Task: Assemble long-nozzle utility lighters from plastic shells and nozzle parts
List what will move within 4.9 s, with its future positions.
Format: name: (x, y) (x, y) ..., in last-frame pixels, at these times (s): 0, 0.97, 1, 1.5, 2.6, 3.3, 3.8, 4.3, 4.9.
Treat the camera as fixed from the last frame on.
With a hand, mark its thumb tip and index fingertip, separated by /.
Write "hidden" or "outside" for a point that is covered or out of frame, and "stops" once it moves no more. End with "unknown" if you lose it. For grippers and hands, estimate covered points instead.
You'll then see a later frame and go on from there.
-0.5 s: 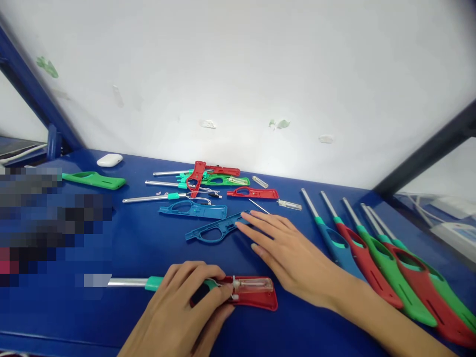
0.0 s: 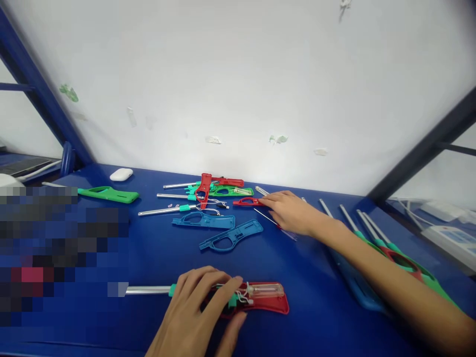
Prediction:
red plastic shell half: (257, 202) (246, 257) (244, 258) (252, 273) (249, 273) (248, 270) (254, 265) (246, 294) (245, 296)
left hand: (236, 306)/(243, 280) (206, 274)/(215, 265) (206, 273)/(213, 261) (199, 286)/(206, 273) (220, 304)/(240, 288) (221, 309)/(240, 292) (212, 299)/(216, 282) (201, 293)/(208, 281) (199, 291)/(207, 284)
right hand: (263, 215)/(258, 204) (273, 252)/(259, 241) (272, 253)/(257, 243) (263, 284)/(245, 270) (257, 279)/(245, 271) (257, 280)/(243, 265) (266, 273)/(251, 256) (260, 309)/(248, 282) (253, 311)/(243, 282)

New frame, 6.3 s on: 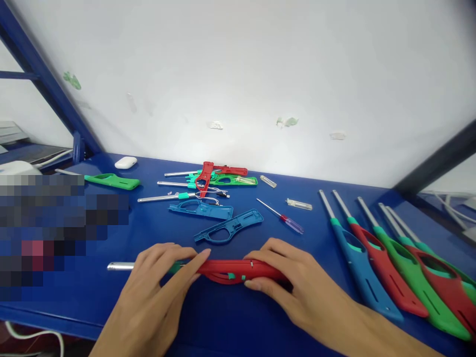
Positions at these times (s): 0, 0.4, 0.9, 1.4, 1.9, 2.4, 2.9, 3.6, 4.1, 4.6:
red lighter body with metal nozzle: (219, 275) (217, 274) (229, 274) (224, 278) (224, 294) (231, 269) (239, 260) (241, 254) (246, 234) (259, 226)
red plastic shell half: (238, 269) (237, 271) (247, 273) (249, 279) (248, 295) (255, 278) (262, 266) (261, 264) (269, 250) (278, 245)
left hand: (188, 276)/(207, 253) (203, 275)/(219, 262) (212, 278)/(226, 253) (195, 283)/(208, 266) (178, 292)/(209, 281) (203, 254)/(221, 257) (195, 254)/(222, 243) (245, 260)/(240, 271) (234, 246)/(237, 237) (231, 255)/(241, 257)
right hand: (251, 276)/(245, 271) (259, 278)/(243, 267) (255, 284)/(244, 267) (254, 286)/(244, 273) (264, 318)/(253, 290) (257, 301)/(235, 256) (256, 286)/(241, 236) (253, 278)/(244, 283) (266, 258)/(252, 212) (269, 234)/(260, 208)

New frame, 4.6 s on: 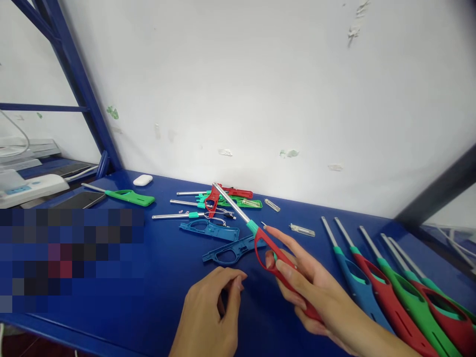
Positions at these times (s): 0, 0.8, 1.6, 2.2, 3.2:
red lighter body with metal nozzle: (266, 249) (266, 247) (253, 261) (234, 294) (237, 295)
red plastic shell half: (284, 270) (282, 266) (273, 276) (260, 296) (269, 304)
right hand: (276, 258)/(266, 231) (271, 260)/(269, 229) (270, 290)/(261, 242) (290, 246)/(279, 243) (290, 240)/(284, 240)

